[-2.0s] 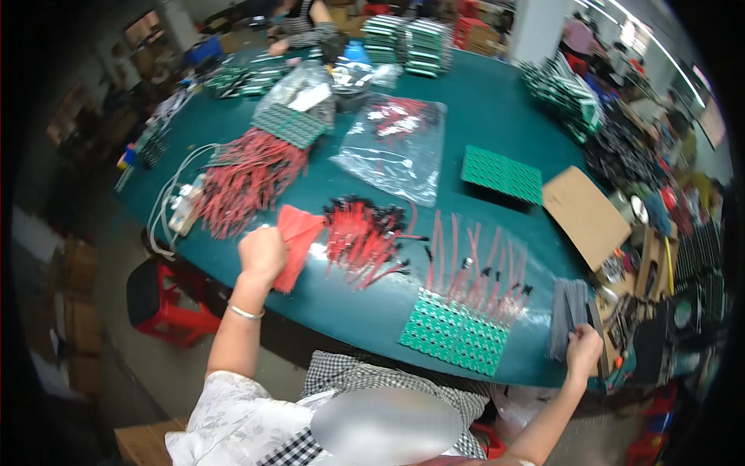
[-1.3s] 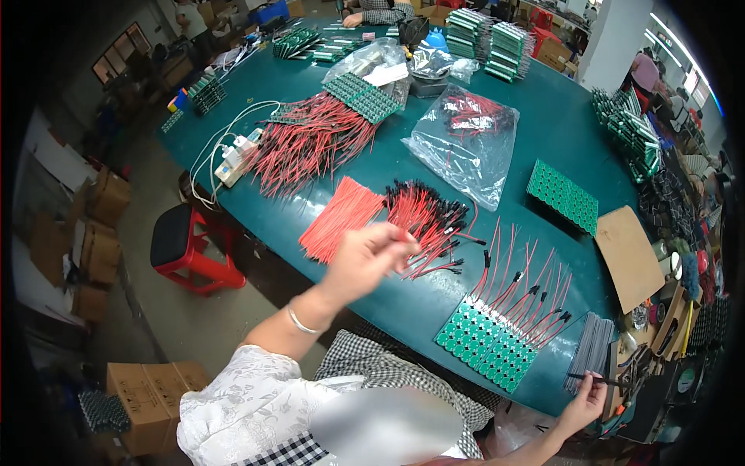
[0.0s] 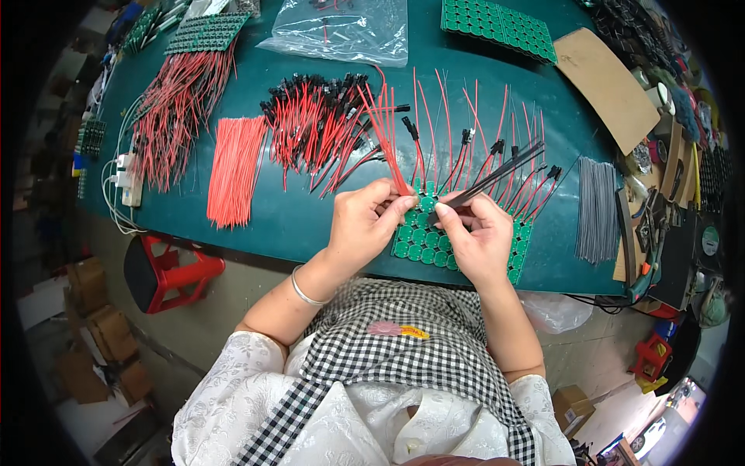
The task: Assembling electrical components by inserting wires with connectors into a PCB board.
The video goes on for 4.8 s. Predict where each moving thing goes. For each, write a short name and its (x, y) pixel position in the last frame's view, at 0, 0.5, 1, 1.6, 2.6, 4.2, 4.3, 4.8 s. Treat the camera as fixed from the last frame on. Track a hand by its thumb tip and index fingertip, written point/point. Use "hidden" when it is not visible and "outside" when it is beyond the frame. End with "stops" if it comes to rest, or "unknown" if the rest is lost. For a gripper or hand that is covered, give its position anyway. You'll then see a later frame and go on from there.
small bunch of red wires: (388, 149) (390, 158) (411, 151) (414, 147) (418, 153) (424, 148) (427, 148) (396, 152)
small bunch of black wires: (487, 182) (481, 186) (477, 183) (492, 183) (493, 182) (501, 183) (502, 183) (483, 177)
left hand: (412, 198)/(411, 194) (413, 203)/(411, 198) (413, 203)/(413, 191) (418, 211)/(421, 195) (427, 205)/(424, 199) (438, 207)/(435, 204) (439, 207)/(435, 205) (433, 206)/(434, 199)
right hand: (442, 205)/(442, 201) (439, 202)/(440, 199) (438, 201)/(439, 197) (453, 201)/(455, 197) (452, 203)/(454, 201) (462, 207)/(465, 207) (463, 207)/(465, 208) (455, 208)/(459, 205)

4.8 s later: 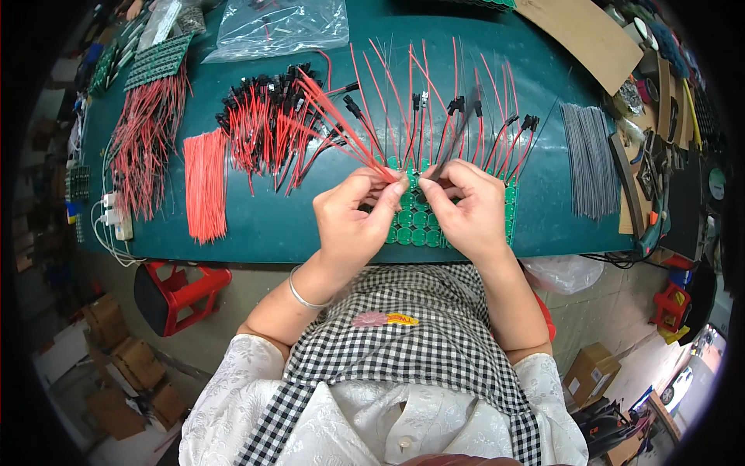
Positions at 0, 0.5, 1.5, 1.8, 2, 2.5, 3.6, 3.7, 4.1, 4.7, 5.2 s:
small bunch of red wires: (349, 134) (330, 140) (383, 136) (388, 135) (390, 136) (391, 133) (399, 129) (399, 129) (412, 132) (379, 146) (405, 132)
small bunch of black wires: (452, 142) (483, 151) (490, 152) (492, 154) (495, 154) (499, 153) (477, 136) (487, 142) (505, 159) (501, 157) (489, 144)
left hand: (399, 183)/(399, 175) (381, 190)/(378, 182) (410, 186)/(405, 181) (410, 185)/(407, 180) (410, 186)/(406, 182) (408, 186)/(407, 176) (422, 186)/(418, 183) (423, 186)/(420, 180) (421, 186)/(420, 174) (431, 187)/(431, 180) (437, 184)/(436, 182)
right hand: (427, 181)/(431, 177) (434, 181)/(438, 181) (442, 182)/(446, 182) (444, 182)/(448, 184) (448, 181)/(451, 182) (451, 179)/(453, 178) (448, 181)/(451, 165) (454, 183)/(456, 171) (461, 184)/(462, 177) (459, 181)/(461, 181) (460, 184)/(463, 167)

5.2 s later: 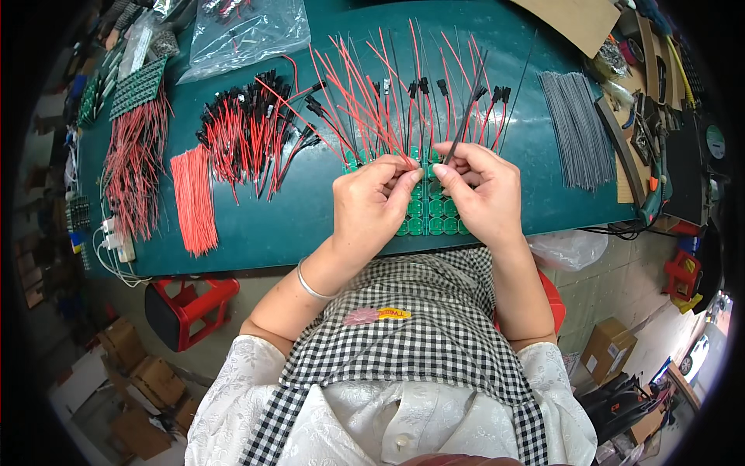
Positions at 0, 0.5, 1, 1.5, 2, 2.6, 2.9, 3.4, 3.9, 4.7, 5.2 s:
small bunch of red wires: (375, 122) (408, 124) (382, 138) (411, 123) (422, 125) (421, 127) (436, 132) (449, 134) (448, 136) hidden hidden
small bunch of black wires: (463, 122) (507, 151) (508, 146) (475, 142) (502, 139) (522, 145) (506, 142) (480, 133) hidden hidden hidden
small bunch of red wires: hidden hidden hidden hidden hidden hidden hidden hidden hidden (190, 203) (170, 199)
left hand: (414, 171)/(413, 168) (411, 173)/(411, 161) (423, 176)/(421, 169) (433, 172)/(431, 169) (434, 172)/(433, 168) (439, 176)/(437, 169) (450, 174)/(445, 168) (451, 172)/(446, 167) (454, 174)/(456, 162) (201, 209)/(194, 220) (171, 218)/(166, 214)
right hand: (438, 168)/(439, 150) (453, 170)/(454, 162) (460, 165)/(461, 160) (450, 167)/(451, 152) (465, 169)/(465, 163) (476, 163)/(478, 164) (470, 165)/(472, 162) (469, 167)/(468, 152) (470, 168)/(465, 149) (486, 159)/(486, 138) (497, 158)/(494, 158)

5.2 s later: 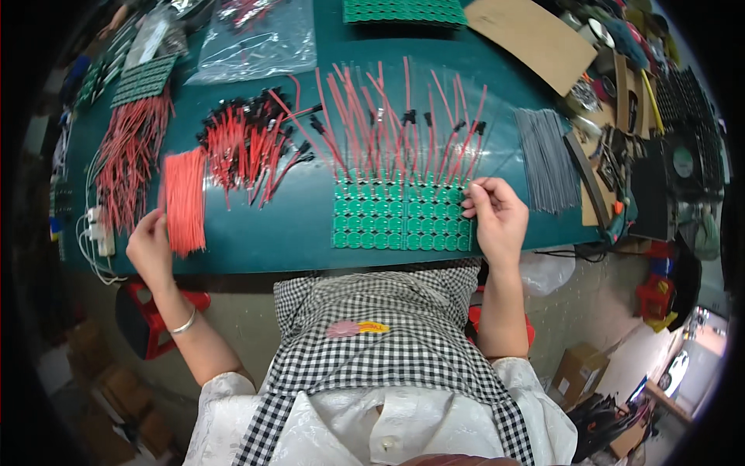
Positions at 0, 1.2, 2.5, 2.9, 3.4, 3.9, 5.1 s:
small bunch of red wires: (162, 196) (423, 157) (413, 167) (440, 161) (446, 165) (442, 162) (434, 165)
small bunch of black wires: hidden hidden (569, 182) (530, 184) (516, 185) (525, 185) (509, 172)
left hand: (161, 214)/(156, 210) (434, 196)/(430, 197) (439, 196)/(436, 190) (440, 193)/(443, 175) (456, 199)/(454, 196) stops
right hand: (472, 185)/(469, 185) (532, 175)/(541, 168) (547, 180)/(545, 178) (506, 183)/(504, 183) (480, 191)/(483, 188) stops

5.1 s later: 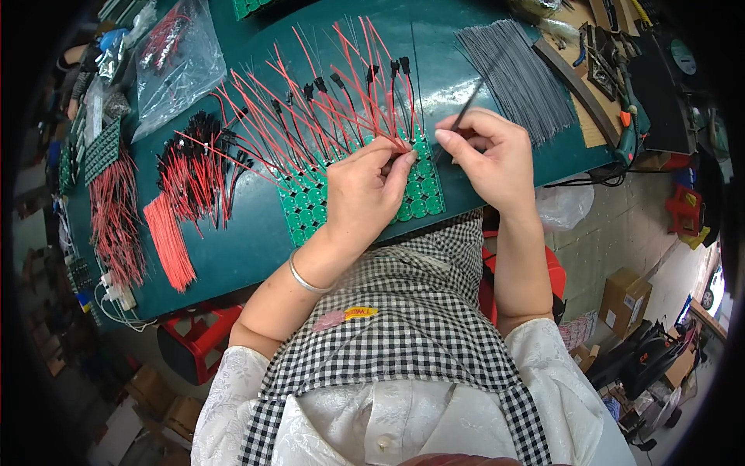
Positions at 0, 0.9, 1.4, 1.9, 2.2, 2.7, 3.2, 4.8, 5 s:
small bunch of red wires: (375, 126) (394, 125) (388, 108) (409, 97) (383, 107) (395, 119) (385, 128) (395, 136) (396, 136)
small bunch of black wires: (468, 105) (493, 130) (491, 100) (480, 98) (481, 97) (480, 100) (451, 97) (479, 114) (479, 115)
left hand: (412, 154)/(405, 151) (412, 157)/(404, 152) (404, 155)/(399, 134) (421, 147)/(417, 144) (418, 147)/(414, 142) (421, 148)/(418, 143) (422, 149)/(417, 144) (424, 167)/(420, 166) (425, 168)/(421, 166)
right hand: (440, 136)/(441, 127) (449, 145)/(447, 135) (448, 138)/(452, 135) (445, 134)/(450, 131) (447, 134)/(452, 132) (448, 134)/(452, 131) (436, 139)/(441, 133) (446, 151)/(449, 149) (446, 152)/(450, 150)

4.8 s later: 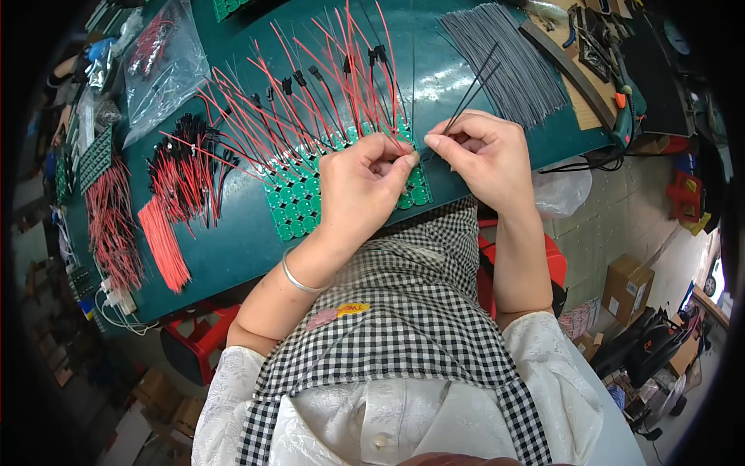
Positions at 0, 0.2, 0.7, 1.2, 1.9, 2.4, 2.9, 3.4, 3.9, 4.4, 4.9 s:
small bunch of red wires: (380, 126) (381, 126) (382, 128) (382, 127) (375, 134) (376, 138) (386, 126) (256, 74) (142, 248) hidden hidden
small bunch of black wires: (466, 99) (466, 100) (442, 100) (456, 100) (463, 100) (466, 99) (467, 100) (483, 61) hidden hidden hidden
left hand: (411, 156)/(408, 155) (412, 157)/(408, 155) (413, 157)/(407, 155) (413, 157)/(408, 154) (406, 160)/(403, 157) (412, 157)/(408, 153) (411, 159)/(406, 146) (321, 164)/(305, 124) (155, 268)/(150, 261) (203, 234)/(199, 229) (277, 169)/(270, 167)
right hand: (433, 139)/(437, 136) (433, 139)/(437, 137) (425, 144)/(423, 117) (434, 144)/(431, 114) (438, 147)/(435, 120) (440, 146)/(438, 119) (442, 148)/(440, 120) (477, 95)/(487, 73) (358, 190)/(351, 177) (299, 170)/(301, 169) (297, 159)/(307, 164)

